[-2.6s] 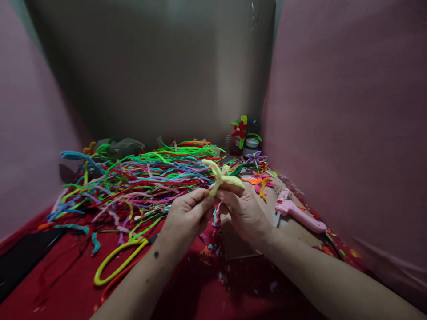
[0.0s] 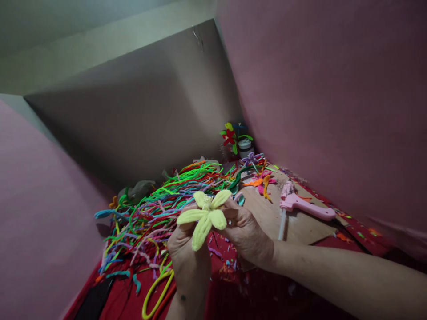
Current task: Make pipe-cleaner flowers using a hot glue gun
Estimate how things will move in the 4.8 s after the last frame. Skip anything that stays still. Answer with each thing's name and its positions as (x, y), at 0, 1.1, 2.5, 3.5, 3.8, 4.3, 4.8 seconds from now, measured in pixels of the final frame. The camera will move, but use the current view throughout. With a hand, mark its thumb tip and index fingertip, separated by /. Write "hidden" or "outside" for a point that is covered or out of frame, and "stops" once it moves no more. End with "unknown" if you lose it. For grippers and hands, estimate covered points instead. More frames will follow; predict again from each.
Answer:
pale yellow pipe-cleaner flower: (208, 212) (216, 195) (215, 194) stops
left hand: (212, 217)/(207, 213) (221, 221)/(213, 209) (214, 214)/(216, 223) (213, 218)/(216, 224) (213, 219)/(219, 224) (213, 223)/(217, 223) (212, 219)/(212, 230)
right hand: (209, 224)/(204, 225) (217, 208)/(210, 209) (213, 212)/(209, 209) (211, 215)/(206, 215) (212, 218)/(205, 213) (210, 221)/(207, 214) (212, 217)/(205, 213)

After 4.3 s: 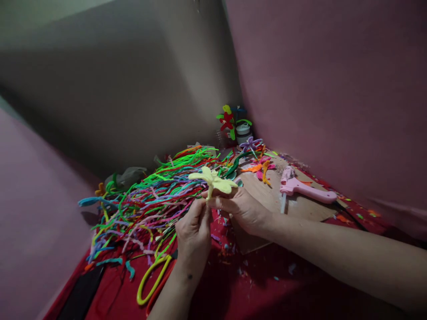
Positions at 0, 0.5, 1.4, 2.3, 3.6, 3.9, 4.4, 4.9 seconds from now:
pale yellow pipe-cleaner flower: (212, 181) (212, 180) (211, 181) (215, 183) (211, 180) (215, 181) (213, 193) (210, 207)
left hand: (212, 208)/(215, 207) (211, 203)/(210, 214) (213, 203)/(215, 213) (212, 207)/(214, 215) (210, 207)/(214, 215) (201, 204)/(204, 204) (216, 208)/(217, 213) (187, 192)/(198, 203)
right hand: (210, 204)/(205, 198) (211, 201)/(203, 197) (211, 199)/(206, 199) (211, 200)/(205, 203) (208, 209)/(207, 214) (211, 198)/(209, 200) (211, 207)/(206, 201) (209, 221)/(207, 223)

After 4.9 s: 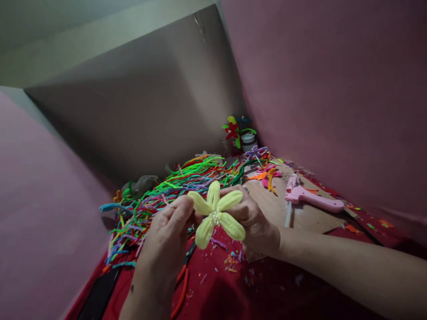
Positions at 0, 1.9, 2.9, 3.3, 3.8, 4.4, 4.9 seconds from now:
pale yellow pipe-cleaner flower: (215, 214) (229, 177) (217, 190) (219, 189) (220, 192) (222, 190) (216, 190)
left hand: (195, 200)/(204, 210) (223, 246)/(219, 230) (218, 207)/(223, 214) (221, 213)/(225, 219) (218, 208)/(223, 220) (220, 214)/(226, 216) (217, 208)/(218, 217)
right hand: (215, 227)/(213, 229) (224, 191)/(218, 193) (217, 209)/(212, 204) (218, 208)/(219, 205) (217, 209)/(218, 209) (218, 210)/(216, 204) (217, 209)/(213, 206)

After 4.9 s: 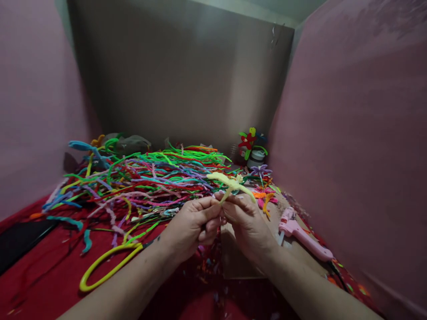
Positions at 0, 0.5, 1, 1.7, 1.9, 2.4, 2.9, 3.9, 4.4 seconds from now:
pale yellow pipe-cleaner flower: (232, 185) (236, 187) (234, 184) (234, 187) (231, 186) (234, 186) (224, 177) (233, 185) (236, 187)
left hand: (224, 204)/(221, 214) (221, 214)/(223, 219) (224, 204)/(219, 216) (218, 211)/(225, 214) (224, 204)/(228, 211) (221, 216)/(223, 221) (218, 198)/(216, 213) (225, 210)/(226, 221) (219, 213)/(222, 211)
right hand: (224, 205)/(221, 200) (225, 205)/(222, 200) (225, 204)/(222, 200) (224, 204)/(219, 201) (224, 206)/(219, 200) (224, 207)/(222, 206) (218, 199)/(213, 194) (225, 204)/(225, 200) (225, 206)/(227, 201)

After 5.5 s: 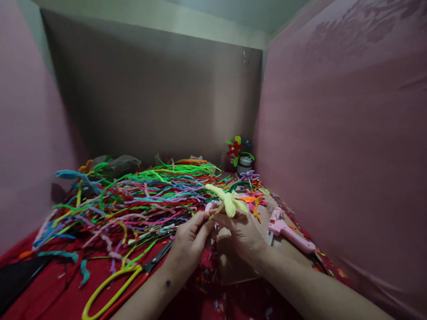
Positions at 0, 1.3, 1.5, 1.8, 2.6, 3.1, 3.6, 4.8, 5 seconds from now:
left hand: (217, 221)/(220, 223) (215, 222)/(211, 227) (216, 223)/(215, 227) (216, 229)/(216, 235) (217, 220)/(215, 226) (213, 227)/(214, 223) (217, 220)/(212, 228) (215, 219)/(211, 230) (215, 217)/(212, 225)

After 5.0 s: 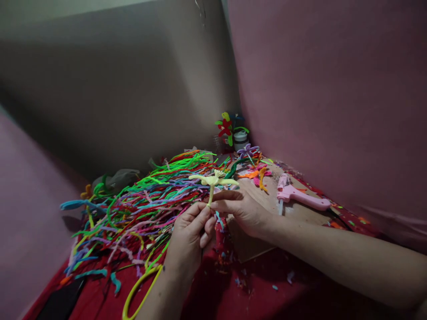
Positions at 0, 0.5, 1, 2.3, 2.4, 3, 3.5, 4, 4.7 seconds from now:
left hand: (212, 205)/(212, 214) (218, 215)/(222, 216) (215, 209)/(217, 217) (216, 212)/(219, 216) (215, 211)/(217, 219) (212, 208)/(212, 214) (218, 210)/(219, 214) (215, 209)/(214, 214) (217, 216)/(220, 214)
right hand: (212, 206)/(208, 202) (215, 207)/(218, 204) (211, 208)/(211, 207) (214, 204)/(220, 210) (214, 205)/(219, 211) (213, 203)/(209, 202) (215, 201)/(207, 201) (215, 206)/(211, 217) (215, 206)/(216, 204)

